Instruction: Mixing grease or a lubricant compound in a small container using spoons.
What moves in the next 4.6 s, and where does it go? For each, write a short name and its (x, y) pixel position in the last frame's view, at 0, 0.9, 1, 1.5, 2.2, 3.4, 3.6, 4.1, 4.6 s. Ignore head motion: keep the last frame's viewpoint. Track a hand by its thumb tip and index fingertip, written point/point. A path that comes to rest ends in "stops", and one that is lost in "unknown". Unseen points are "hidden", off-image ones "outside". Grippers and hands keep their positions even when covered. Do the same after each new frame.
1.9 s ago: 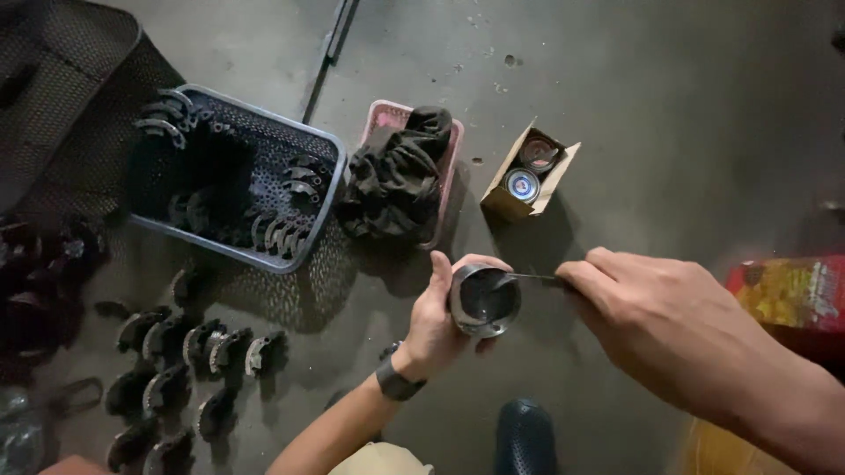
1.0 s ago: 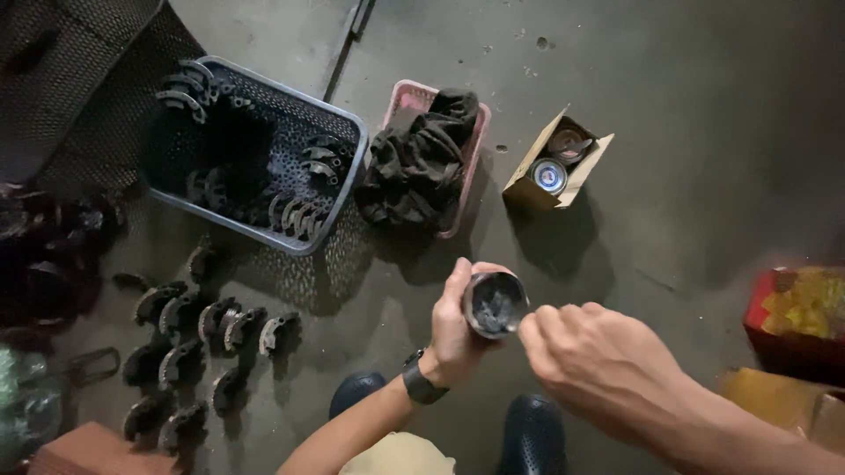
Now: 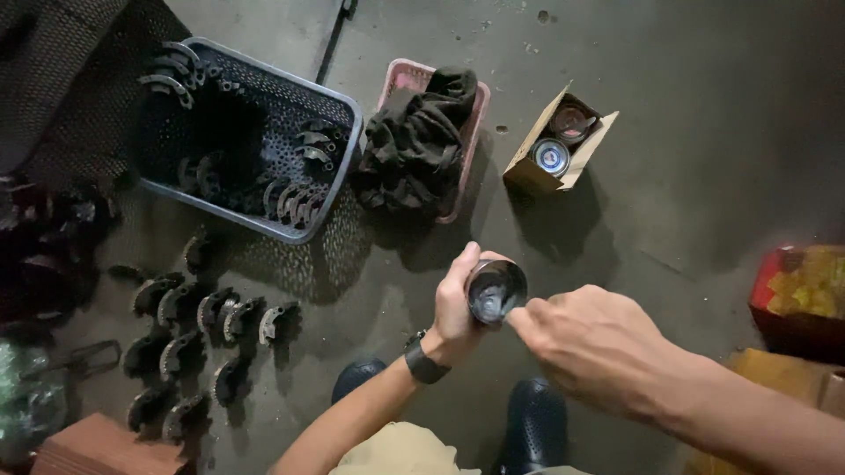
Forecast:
small open metal can of gray paste: (496, 292) (499, 295) (498, 290) (500, 270) (509, 265) (480, 237) (485, 243) (490, 242) (486, 251)
thin metal mixing spoon: (504, 310) (512, 287) (513, 285) (517, 272) (530, 242) (511, 240) (493, 232) hidden hidden
left hand: (470, 246)/(511, 272) (475, 248)/(513, 273) (474, 245)/(515, 271) (474, 226)/(513, 248) (482, 223)/(521, 242) (456, 228)/(485, 202) (454, 216)/(491, 211) (464, 206)/(501, 221) (460, 216)/(488, 214)
right hand: (540, 346)/(539, 330) (532, 324)/(529, 313) (547, 293)/(547, 285) (551, 292)/(559, 299) (548, 271)/(554, 269) (521, 245)/(521, 256) (505, 255)/(513, 250) (544, 250)/(548, 246) (525, 254)/(526, 247)

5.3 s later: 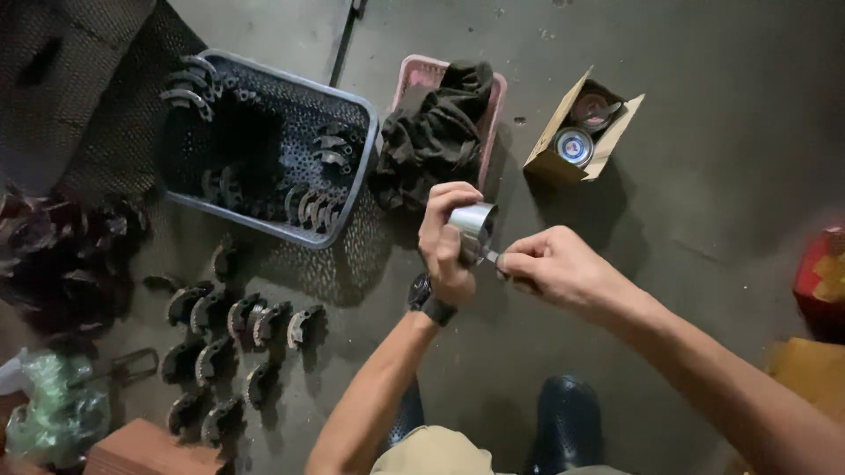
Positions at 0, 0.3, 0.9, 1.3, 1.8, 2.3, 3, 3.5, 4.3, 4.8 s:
small open metal can of gray paste: (471, 231) (486, 237) (473, 233) (492, 244) (487, 236) (493, 243) (490, 245) (496, 254) (490, 241) (496, 237)
thin metal mixing spoon: (492, 256) (502, 228) (491, 260) (495, 238) (486, 254) (514, 226) (485, 256) (488, 258) (494, 261) (518, 222)
left hand: (454, 222)/(477, 197) (458, 215)/(481, 204) (460, 217)/(488, 198) (469, 218)/(501, 213) (465, 213)/(500, 213) (464, 213)/(501, 213) (471, 222)/(506, 224) (473, 222)/(504, 227) (467, 214)/(500, 216) (473, 207)/(506, 212)
right hand: (503, 265)/(506, 281) (516, 236)/(522, 237) (503, 268)/(507, 289) (522, 253)/(525, 251) (515, 280)/(517, 277) (541, 240)/(555, 244) (515, 287)/(516, 283) (536, 246)/(541, 233) (509, 281)/(517, 277) (535, 235)/(551, 249)

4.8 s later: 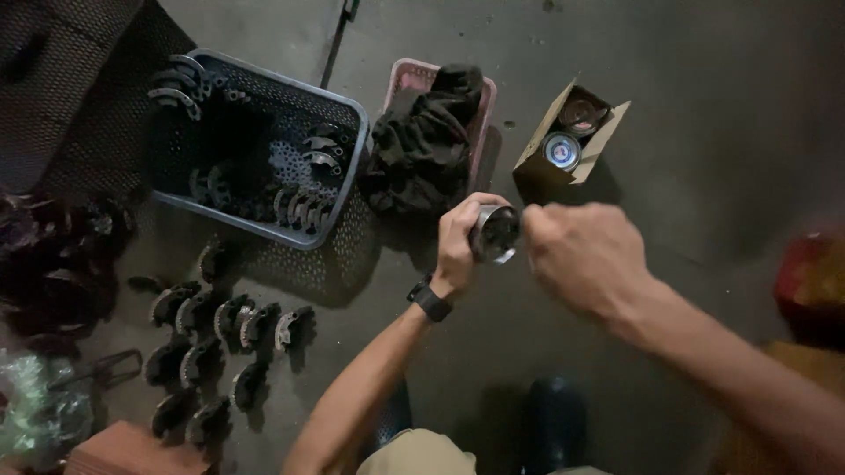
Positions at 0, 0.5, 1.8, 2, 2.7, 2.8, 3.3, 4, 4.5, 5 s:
small open metal can of gray paste: (494, 234) (494, 236) (486, 248) (493, 248) (486, 247) (492, 260) (500, 243) (498, 252) stops
thin metal mixing spoon: (516, 219) (499, 256) (497, 270) (495, 269) (491, 265) (503, 257) (532, 236) (518, 267) (490, 265) (511, 269)
left hand: (472, 203)/(504, 208) (473, 207)/(508, 212) (467, 215)/(501, 229) (479, 211)/(513, 229) (464, 215)/(503, 226) (475, 218)/(511, 238) (478, 239)/(501, 214) (478, 228)/(505, 225) (470, 225)/(503, 228) (482, 232)/(499, 223)
right hand: (533, 231)/(549, 246) (509, 276)/(523, 277) (536, 282)/(541, 284) (541, 248)/(551, 247) (519, 282)/(530, 274) (533, 253)/(535, 244) (540, 245)/(539, 239) (530, 271)/(528, 272) (517, 288)/(523, 284) (525, 275)/(524, 285)

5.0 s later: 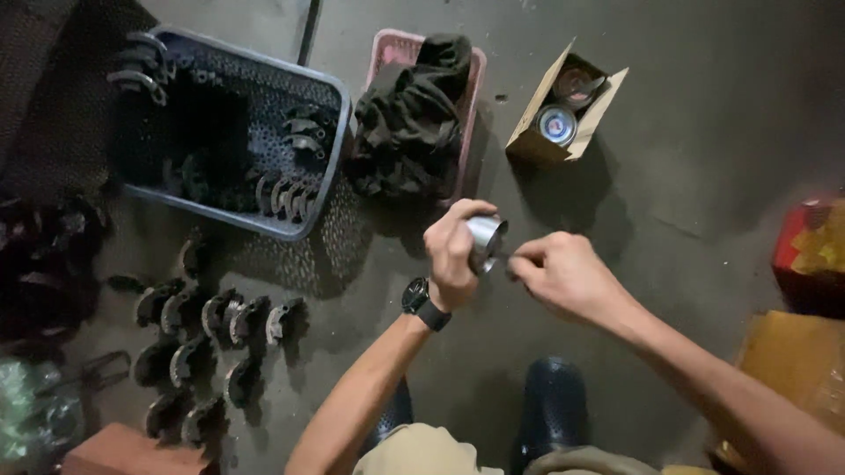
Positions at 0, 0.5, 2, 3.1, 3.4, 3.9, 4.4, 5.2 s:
thin metal mixing spoon: (503, 257) (484, 269) (508, 232) (502, 231) (500, 231) (500, 227) (504, 242) (501, 244)
left hand: (473, 222)/(490, 210) (450, 220)/(485, 227) (457, 229)/(477, 203) (461, 220)/(491, 225) (459, 212)/(493, 226) (453, 217)/(485, 214) (457, 205)/(492, 213) (458, 203)/(494, 209)
right hand: (518, 264)/(516, 273) (516, 280)/(520, 273) (520, 238)/(519, 234) (514, 275)/(512, 266) (526, 249)/(531, 245) (504, 244)/(522, 252) (520, 258)/(529, 266) (498, 254)/(506, 253)

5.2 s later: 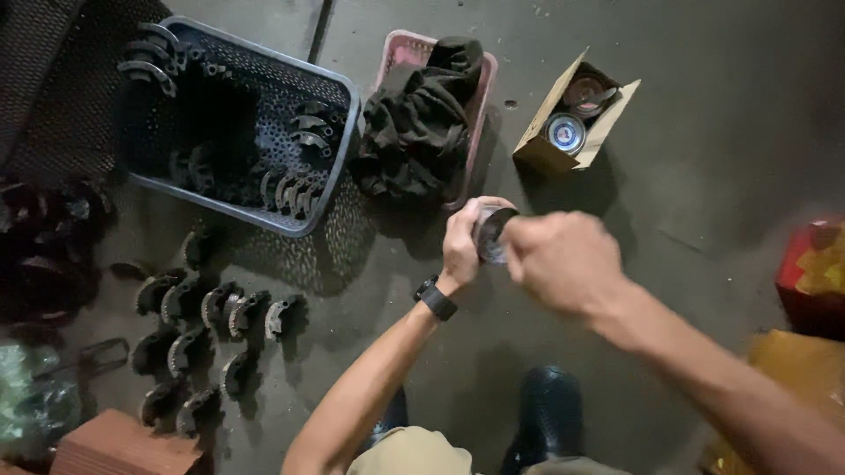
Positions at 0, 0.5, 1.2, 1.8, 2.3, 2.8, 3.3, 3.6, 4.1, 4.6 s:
thin metal mixing spoon: (512, 244) (511, 245) (488, 249) (480, 253) (510, 228) (509, 227) (509, 236) (509, 241) (508, 250) (526, 234)
right hand: (510, 254)/(518, 253) (518, 268)/(533, 267) (497, 269)/(507, 271) (503, 283)/(505, 276) (533, 243)/(538, 239) (517, 244)/(534, 252) (498, 262)/(513, 263) (500, 260)/(516, 263) (516, 275)/(529, 271) (525, 244)/(545, 256)

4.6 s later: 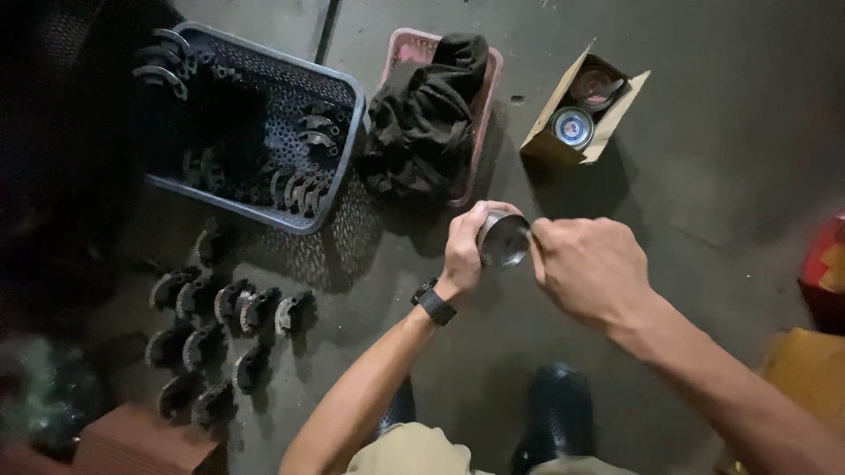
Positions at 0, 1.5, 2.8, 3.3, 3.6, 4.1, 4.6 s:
small open metal can of gray paste: (503, 239) (490, 244) (486, 230) (485, 240) (493, 233) (493, 243) (489, 237)
thin metal mixing spoon: (526, 232) (502, 259) (508, 241) (489, 254) (520, 225) (499, 240) (487, 254)
left hand: (475, 201)/(514, 217) (465, 206)/(504, 225) (457, 202)/(492, 200) (461, 204)/(501, 216) (466, 201)/(500, 206) (465, 219)/(499, 211) (465, 209)/(502, 212)
right hand: (525, 242)/(546, 254) (531, 273)/(537, 265) (515, 249)/(517, 251) (520, 275)/(530, 273) (533, 245)/(546, 252) (522, 258)/(529, 257) (509, 289)/(512, 282)

